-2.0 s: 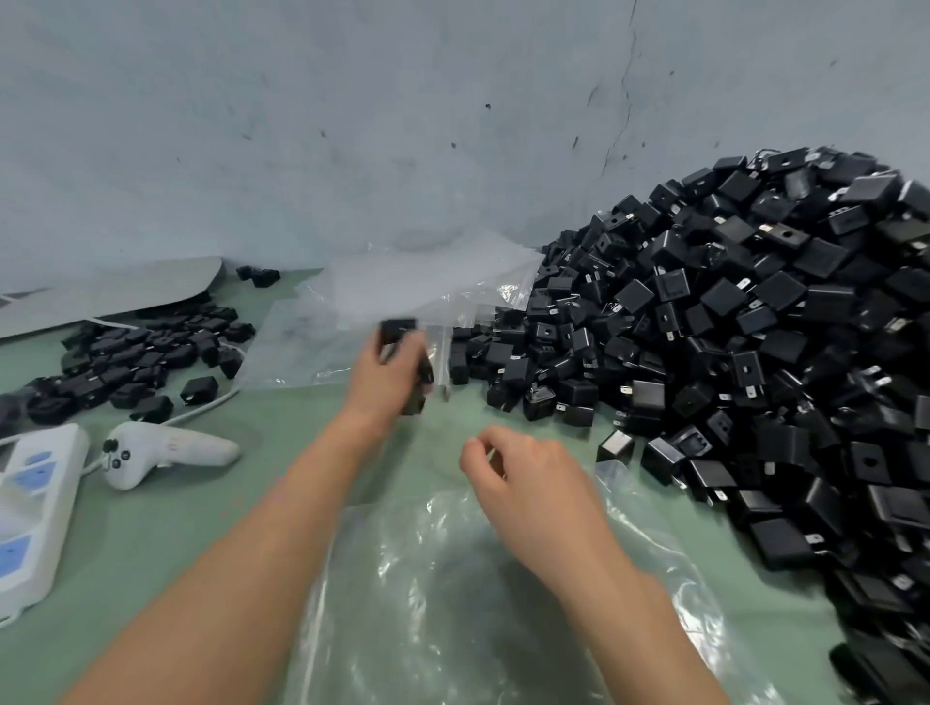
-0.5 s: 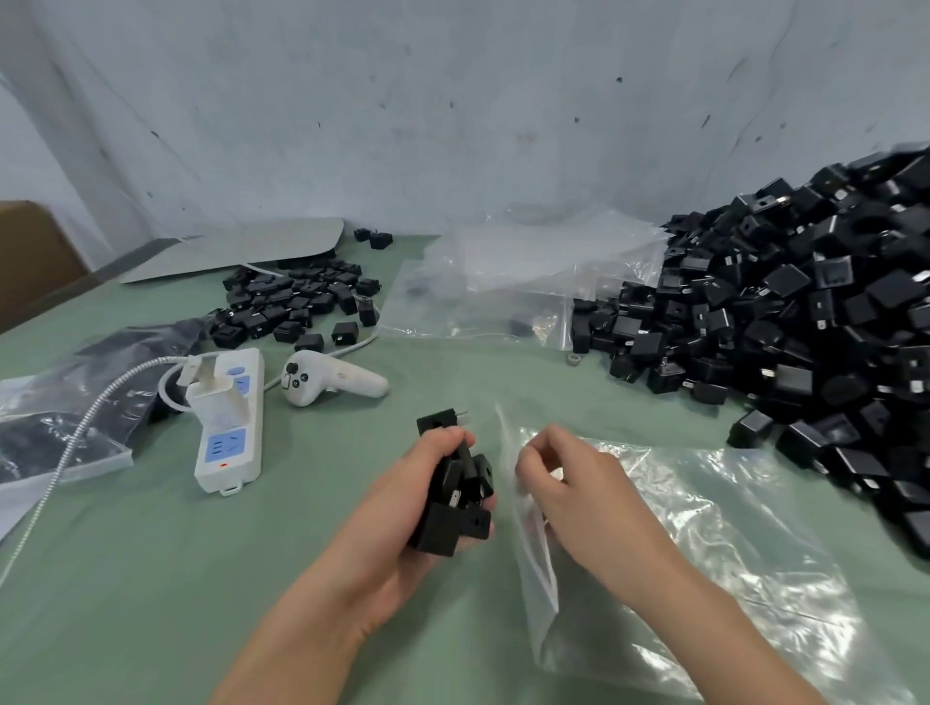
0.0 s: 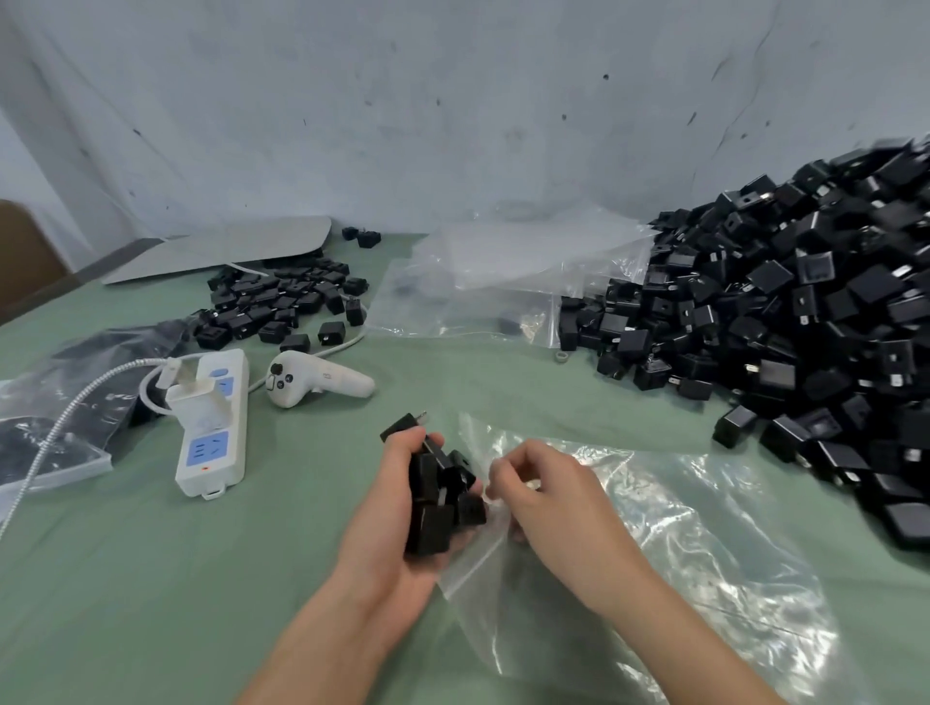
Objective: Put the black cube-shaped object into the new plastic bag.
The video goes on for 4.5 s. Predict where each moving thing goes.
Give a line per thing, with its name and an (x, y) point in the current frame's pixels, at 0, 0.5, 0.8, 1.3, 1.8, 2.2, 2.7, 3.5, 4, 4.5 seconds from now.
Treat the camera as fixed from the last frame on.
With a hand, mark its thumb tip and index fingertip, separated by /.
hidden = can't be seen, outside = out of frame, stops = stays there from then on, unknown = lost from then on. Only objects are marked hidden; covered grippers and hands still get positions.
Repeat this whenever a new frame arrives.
clear zip plastic bag: (654, 560) (650, 529) (617, 527) (614, 514) (595, 514) (593, 517) (592, 510) (573, 514) (584, 498) (586, 483)
handful of black cube chargers: (437, 491) (476, 491) (492, 504) (485, 518) (516, 521) (530, 532) (535, 529) (535, 545) (558, 532) (586, 516)
left hand: (436, 424)/(453, 439) (513, 471)/(506, 455) (509, 505)/(488, 459) (475, 484)/(505, 468) (478, 477)/(512, 459) (523, 480)/(540, 475) (545, 467)/(528, 468) (473, 473)/(506, 447) unknown
right hand: (500, 465)/(497, 491) (491, 420)/(495, 449) (587, 429)/(569, 405) (475, 490)/(451, 440) (574, 443)/(558, 414) (583, 450)/(560, 417) (585, 442)/(560, 422) (568, 445)/(550, 410) (518, 461)/(489, 421) (550, 419)/(517, 390)

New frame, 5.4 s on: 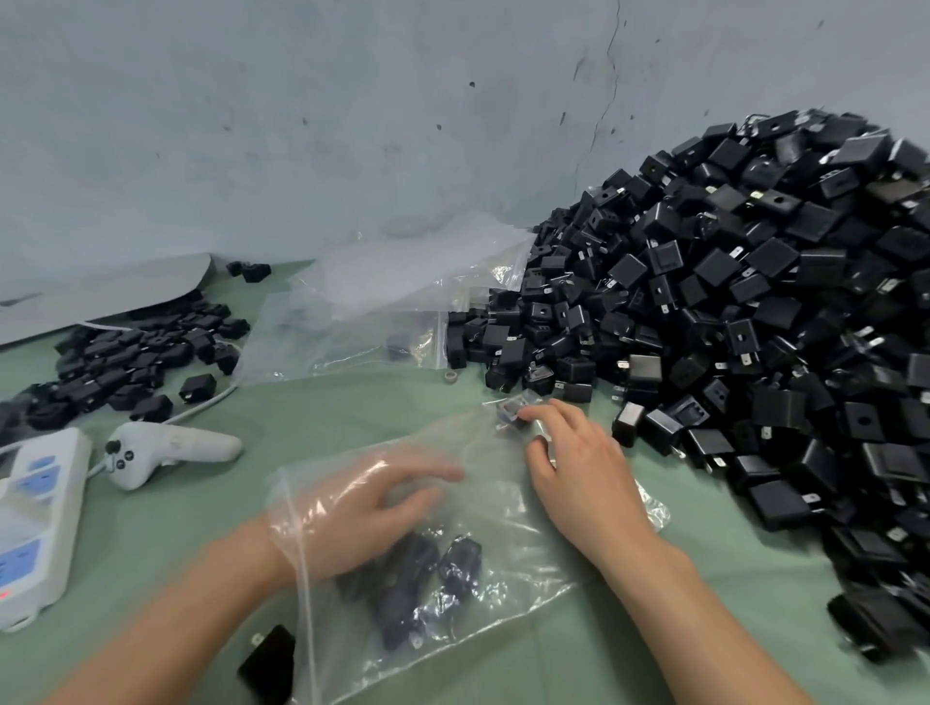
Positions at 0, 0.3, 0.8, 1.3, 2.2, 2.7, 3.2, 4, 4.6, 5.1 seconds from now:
handful of black cube chargers: (413, 581) (427, 590) (404, 597) (409, 595) (431, 609) stops
left hand: (449, 494)/(474, 471) (466, 601)/(467, 577) (495, 492)/(495, 466) (505, 484)/(505, 454) (471, 489)/(463, 479) (508, 486)/(523, 477) (521, 466)/(550, 440) (482, 489)/(506, 459) (496, 505)/(519, 453) (523, 503)/(521, 476)
right hand: (535, 437)/(518, 413) (536, 441)/(520, 413) (538, 441)/(520, 413) (540, 440)/(522, 413) (543, 437)/(520, 412) (546, 431)/(521, 408) (566, 429)/(556, 440) (565, 426)/(553, 435) (564, 431)/(553, 440) (587, 429)/(556, 412)

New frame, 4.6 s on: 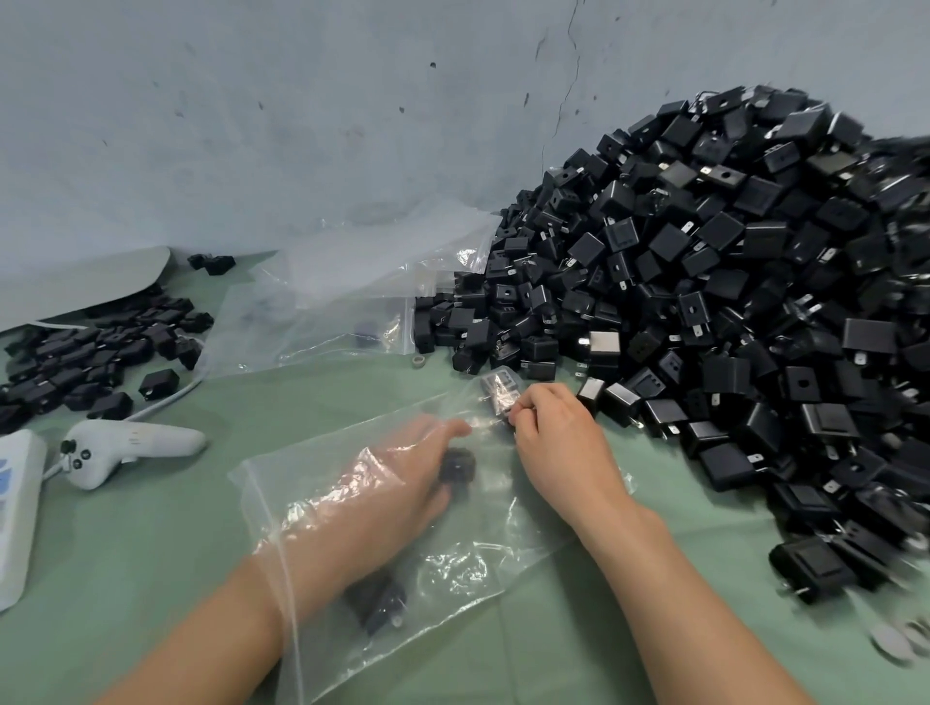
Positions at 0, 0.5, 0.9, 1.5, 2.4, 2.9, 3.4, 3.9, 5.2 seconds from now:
handful of black cube chargers: (381, 589) (381, 589) (381, 589) (381, 589) (410, 495) (499, 441) (525, 436) stops
left hand: (461, 481)/(482, 429) (488, 477)/(486, 452) (525, 451)/(483, 465) (471, 470)/(457, 480) (428, 523)/(447, 493) (462, 495)/(511, 442) (518, 491)/(535, 451) (549, 462)/(519, 473) (471, 510)/(494, 487)
right hand: (528, 406)/(519, 416) (550, 403)/(520, 388) (546, 399)/(517, 388) (533, 404)/(512, 388) (569, 405)/(534, 366) (572, 415)/(534, 377) (565, 412)/(528, 383) (561, 407)/(529, 384) (581, 383)/(558, 360)

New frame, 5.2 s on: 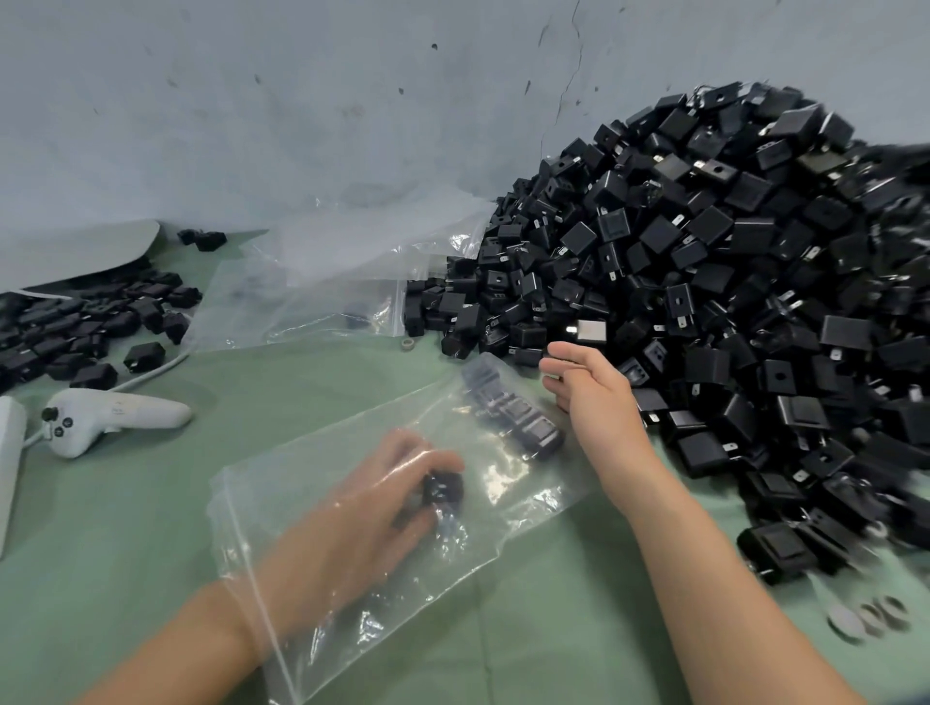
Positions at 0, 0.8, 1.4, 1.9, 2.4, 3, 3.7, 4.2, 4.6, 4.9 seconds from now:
handful of black cube chargers: (511, 411) (517, 434) (521, 433) (533, 420) (507, 420) (517, 437) stops
black cube charger: (222, 606) (222, 606) (222, 606) (222, 606) (222, 606) (149, 609) (287, 382) (211, 395) (202, 404) (179, 400)
left hand: (453, 488)/(476, 466) (522, 495)/(525, 469) (529, 471)/(553, 469) (572, 468)/(551, 483) (342, 501)/(381, 510) (213, 613)/(204, 558) (328, 371)/(317, 350) (272, 383)/(263, 367) (261, 392)/(254, 375) (234, 386)/(235, 375)
right hand: (567, 369)/(545, 345) (544, 400)/(508, 380) (549, 396)/(508, 385) (600, 386)/(559, 371) (510, 408)/(490, 388) (554, 402)/(599, 338) (555, 395)/(574, 373) (556, 402)/(576, 352) (554, 387)/(572, 361) (569, 376)/(576, 392)

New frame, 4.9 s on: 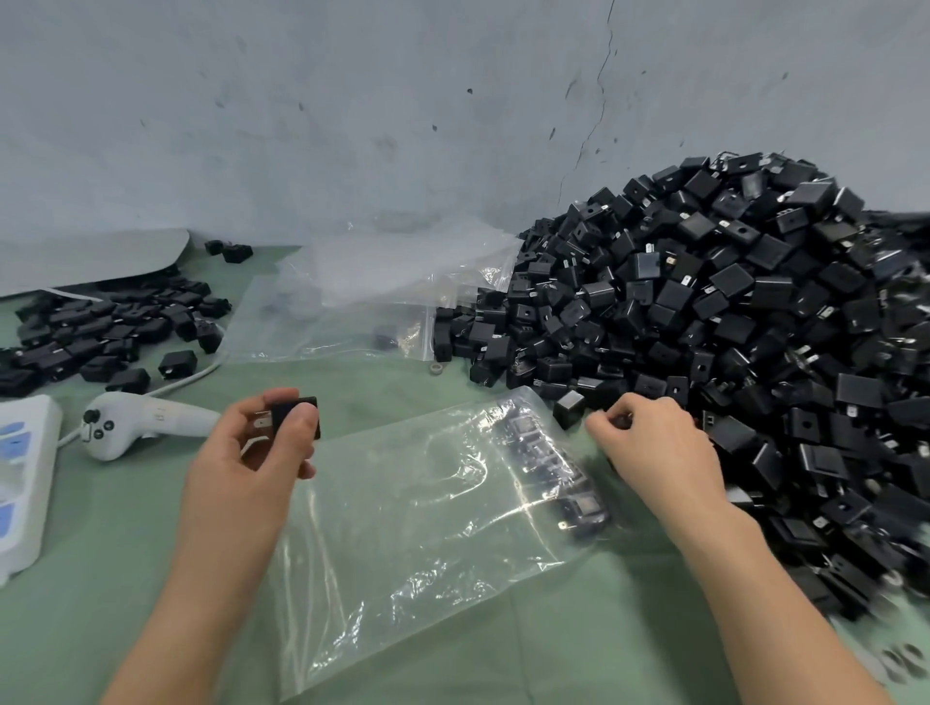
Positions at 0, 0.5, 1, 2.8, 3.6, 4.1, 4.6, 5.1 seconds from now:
clear zip plastic bag: (439, 526) (439, 526) (439, 526) (448, 523) (425, 530) (427, 530) (428, 522) (420, 534)
handful of black cube chargers: (551, 470) (551, 470) (551, 470) (551, 470) (507, 458) (521, 457) (528, 472) (515, 477)
black cube charger: (294, 419) (370, 426) (51, 505) hidden (421, 459) (450, 440) (481, 429) hidden
handful of black cube chargers: (628, 422) (574, 405) (186, 530) (192, 555) (192, 555) (192, 555) (192, 555) (228, 529)
left hand: (298, 403)/(298, 392) (367, 408)/(390, 406) (46, 479)/(56, 457) (360, 545)/(359, 534) (410, 509)/(435, 479) (450, 485)/(460, 447) (458, 481)/(472, 448) (246, 520)/(250, 495)
right hand: (599, 411)/(604, 427) (583, 361)/(565, 339) (181, 443)/(161, 501) (291, 440)/(294, 433) (514, 415)/(485, 400) (518, 418)/(490, 404) (508, 419)/(479, 409) (495, 424)/(464, 414)

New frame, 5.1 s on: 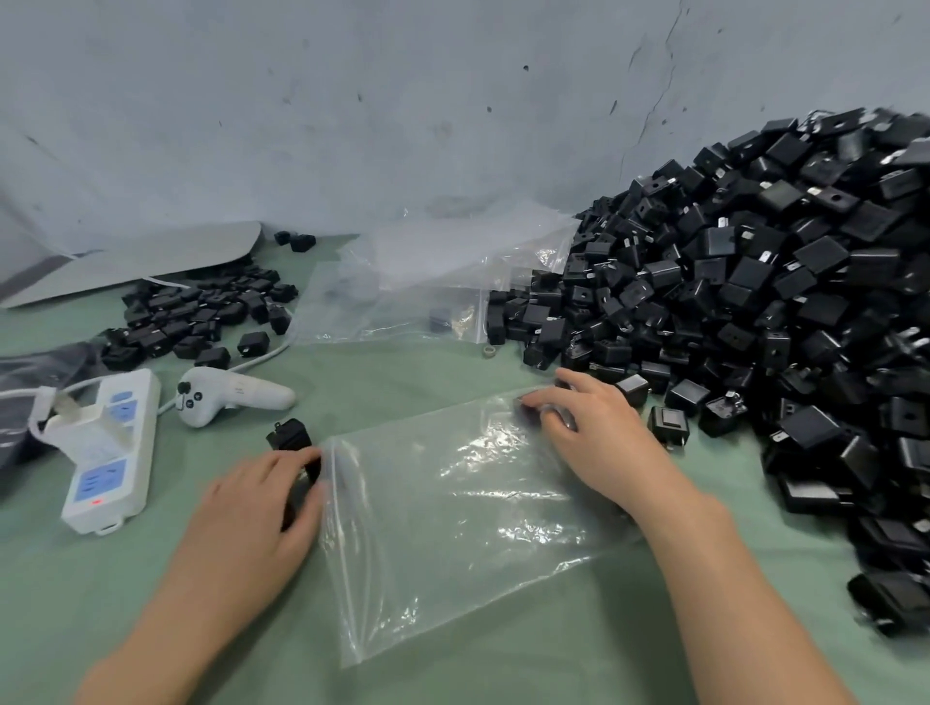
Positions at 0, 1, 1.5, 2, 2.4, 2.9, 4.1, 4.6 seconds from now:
clear zip plastic bag: (472, 512) (474, 501) (500, 480) (472, 498) (478, 491) (484, 488) (484, 484) (503, 475)
handful of black cube chargers: (570, 458) (546, 462) (585, 444) (585, 444) (593, 447) (597, 447) (577, 455) (607, 452)
handful of black cube chargers: (298, 494) (331, 526) (347, 542) (347, 542) (347, 542) (347, 542) (320, 528) hidden
black cube charger: hidden (371, 479) (432, 465) (485, 453) (518, 435) (540, 418) hidden hidden
left hand: (313, 487)/(316, 464) (407, 492)/(404, 475) unknown
right hand: (549, 407)/(518, 396) (527, 398)/(501, 389) (362, 456)/(335, 409) (551, 359)/(520, 322) (591, 387)/(565, 378) (591, 389)/(560, 378) (578, 390)/(557, 375) (420, 423)/(400, 394)

